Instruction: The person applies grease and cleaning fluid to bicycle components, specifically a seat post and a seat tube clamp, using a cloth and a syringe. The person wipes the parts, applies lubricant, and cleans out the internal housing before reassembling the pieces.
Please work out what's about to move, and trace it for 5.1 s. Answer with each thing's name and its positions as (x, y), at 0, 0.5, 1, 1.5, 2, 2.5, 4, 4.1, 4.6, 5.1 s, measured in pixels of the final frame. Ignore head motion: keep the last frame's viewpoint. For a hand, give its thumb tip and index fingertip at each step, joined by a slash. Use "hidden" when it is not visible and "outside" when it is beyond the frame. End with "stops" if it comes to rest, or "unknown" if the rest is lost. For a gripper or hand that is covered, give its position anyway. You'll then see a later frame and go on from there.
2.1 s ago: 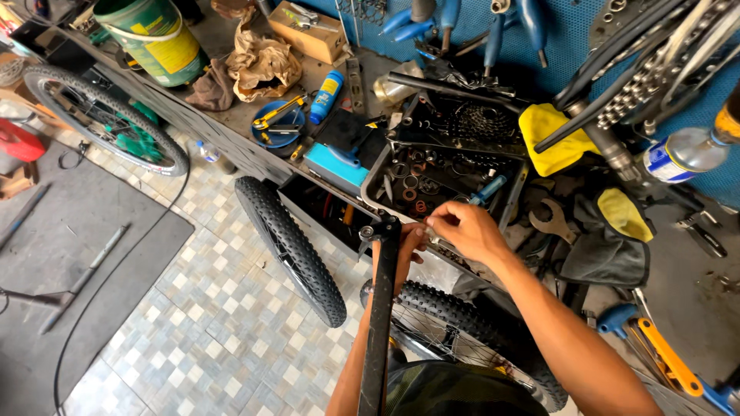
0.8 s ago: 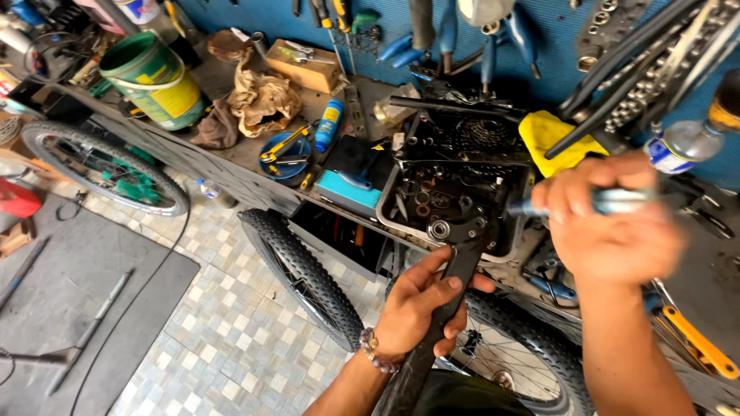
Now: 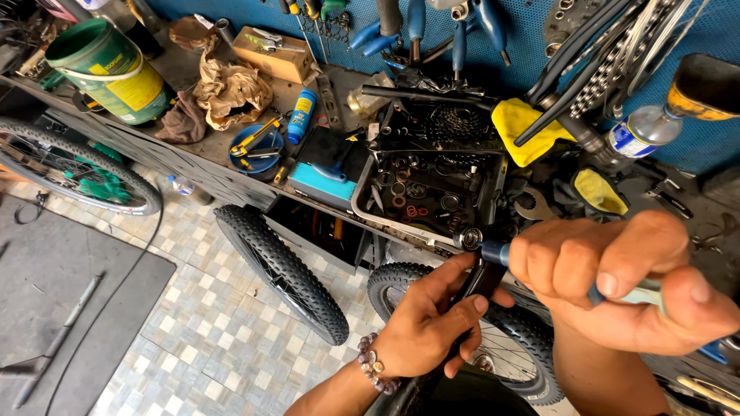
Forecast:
black bicycle frame stay: (453, 329) (454, 338) (455, 343) (439, 334) (362, 329) (381, 328) (395, 342) (395, 342) (396, 344) (388, 343)
blue grease syringe: (572, 277) (577, 294) (569, 307) (541, 253) (438, 203) (433, 203) (429, 285) (429, 286) (431, 293) (426, 298)
left hand: (478, 303)/(484, 259) (484, 313)/(498, 277) (489, 318)/(503, 288) (452, 308)/(461, 265) (366, 284)/(371, 257) (389, 289)/(395, 262) (415, 304)/(419, 270) (417, 305)/(420, 270) (419, 306)/(421, 272) (417, 315)/(414, 280)
right hand: (698, 285)/(610, 290) (697, 302)/(623, 308) (692, 328)/(607, 330) (665, 259)/(571, 247) (432, 211)/(433, 206) (431, 213)/(430, 204) (401, 272)/(401, 250) (401, 274)/(401, 251) (403, 276)/(402, 253) (402, 281)/(400, 259)

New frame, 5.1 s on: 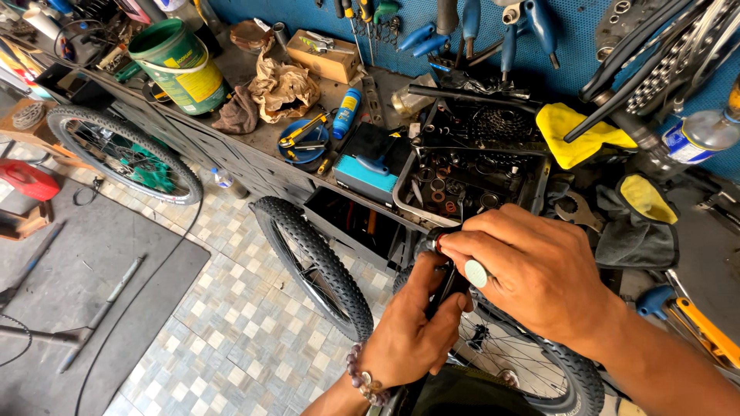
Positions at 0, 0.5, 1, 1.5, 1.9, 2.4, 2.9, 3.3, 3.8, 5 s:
black bicycle frame stay: (429, 324) (431, 319) (429, 318) (430, 318) (431, 318) (432, 318) (436, 315) (441, 315) (439, 311) (454, 318)
blue grease syringe: (481, 269) (530, 229) (512, 226) (502, 279) (504, 294) (501, 284) (502, 258) (504, 245) (536, 215) (540, 172)
left hand: (459, 298)/(457, 266) (452, 296)/(456, 259) (459, 297)/(455, 252) (465, 297)/(460, 250) (465, 299)/(459, 253) (465, 300)/(450, 250) (466, 292)/(449, 236) (469, 289)/(452, 249) (468, 291)/(476, 265) (489, 296)/(494, 291)
right hand: (449, 262)/(450, 239) (475, 241)/(468, 205) (470, 244)/(450, 216) (452, 255)/(459, 234) (455, 257)/(460, 236) (453, 254)/(456, 232) (452, 243)/(457, 222) (454, 244)/(464, 228) (480, 230)/(467, 194) (497, 241)/(499, 232)

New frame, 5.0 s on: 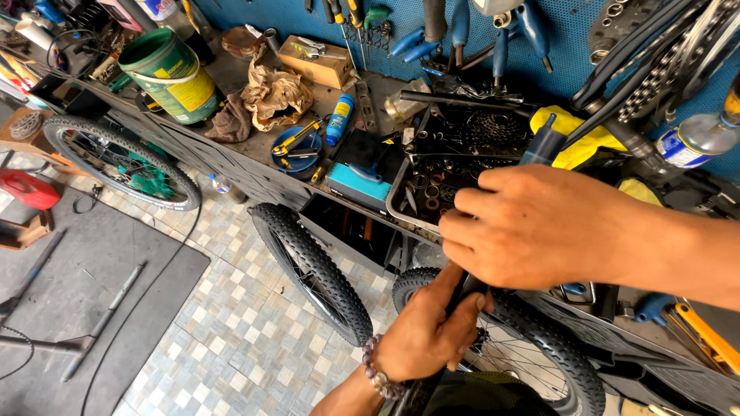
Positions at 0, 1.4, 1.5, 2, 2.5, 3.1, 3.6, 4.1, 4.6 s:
black bicycle frame stay: (446, 321) (457, 305) (449, 307) (444, 298) (431, 280) (418, 293) (421, 297) (424, 301) (424, 307)
blue grease syringe: (526, 173) (521, 233) (530, 236) (521, 254) (609, 208) (662, 233) (588, 263) (576, 266) (563, 284)
left hand: (480, 298)/(486, 293) (481, 301)/(492, 288) (480, 296)/(490, 286) (475, 282)/(477, 249) (451, 255)/(434, 199) (449, 252)/(448, 251) (459, 259)/(457, 259) (464, 265)/(459, 264) (465, 275)/(460, 271)
right hand: (486, 243)/(488, 235) (522, 246)/(465, 243) (522, 237)/(464, 246) (514, 258)/(459, 228) (587, 196)/(543, 177) outside/(691, 215) (689, 281)/(599, 275) (669, 287)/(600, 285) (659, 319)/(583, 307)

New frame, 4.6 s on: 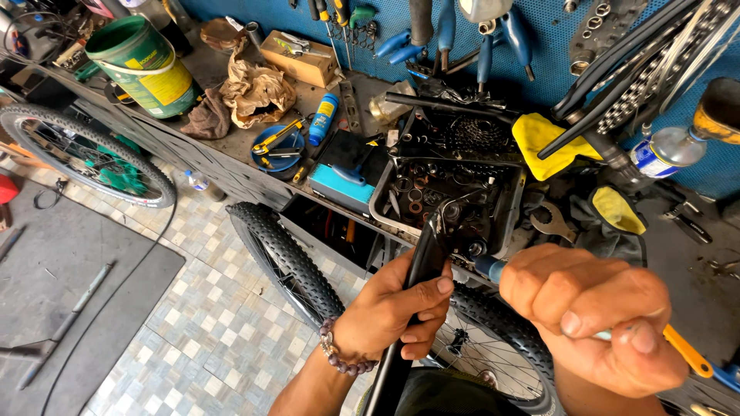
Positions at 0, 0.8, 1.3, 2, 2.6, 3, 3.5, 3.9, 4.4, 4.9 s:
black bicycle frame stay: (408, 318) (353, 317) (350, 322) (361, 325) (364, 321) (362, 324) (362, 328) (365, 336) (361, 340) (359, 341)
blue grease syringe: (549, 298) (496, 165) (440, 212) (448, 205) (470, 251) (453, 288) (456, 285) (451, 280) (440, 284) (440, 287)
small red bearing seal: hidden hidden hidden hidden (426, 235) (410, 245) (409, 250) (411, 259) hidden hidden
left hand: (450, 285)/(444, 281) (362, 265)/(382, 265) (353, 262)/(379, 270) (369, 263)/(392, 269) (374, 257)/(398, 263) (372, 260)/(397, 265) (374, 266)/(397, 270) (380, 273)/(401, 274) (380, 280)/(396, 285) (388, 289)/(392, 291)
right hand: (643, 335)/(568, 322) (465, 168)/(464, 160) (434, 221)/(430, 215) (437, 214)/(434, 203) (432, 236)/(434, 226) (432, 268)/(418, 251) (427, 271)/(418, 255) (421, 270)/(421, 254) (440, 277)/(416, 260) (431, 279)/(417, 260)

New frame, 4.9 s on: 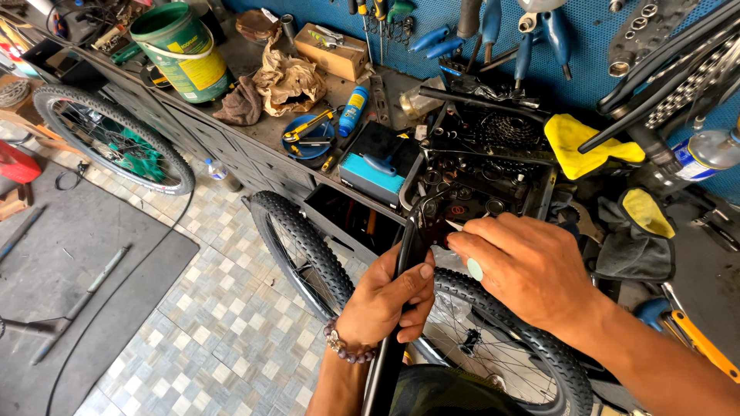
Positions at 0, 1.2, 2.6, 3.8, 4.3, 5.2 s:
black bicycle frame stay: (397, 314) (405, 308) (410, 306) (395, 302) (393, 307) (396, 310)
blue grease syringe: (480, 267) (512, 233) (506, 228) (484, 247) (488, 226) (479, 236)
small red bearing seal: hidden (461, 240) (463, 239) (447, 232) (449, 234) (441, 229)
left hand: (428, 266)/(430, 270) (438, 276)/(439, 276) (443, 282)/(444, 276) (422, 271)/(426, 263) (424, 276)/(427, 268) (428, 278)/(433, 268)
right hand: (470, 259)/(458, 239) (474, 244)/(460, 223) (473, 245)/(461, 230) (455, 230)/(440, 221) (453, 244)/(449, 220) (453, 251)/(455, 222)

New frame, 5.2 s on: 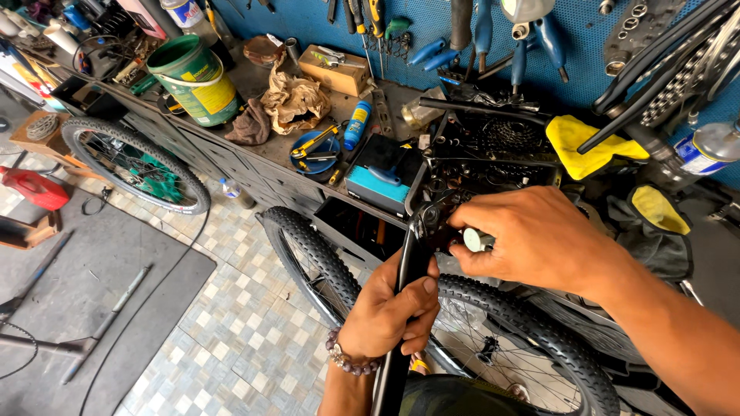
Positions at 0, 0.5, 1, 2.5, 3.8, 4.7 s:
black bicycle frame stay: (400, 314) (387, 308) (391, 305) (408, 294) (423, 257) (475, 248)
blue grease syringe: (479, 240) (495, 270) (492, 263) (494, 230) (509, 252) (559, 259)
left hand: (430, 283)/(435, 273) (406, 264)/(414, 257) (416, 263)/(421, 256) (440, 281)/(442, 272) (452, 274)/(453, 268) (488, 273)/(495, 261)
right hand: (454, 256)/(454, 228) (471, 263)/(446, 228) (477, 259)/(446, 238) (465, 250)/(453, 208) (473, 261)/(488, 241) (520, 263)/(541, 238)

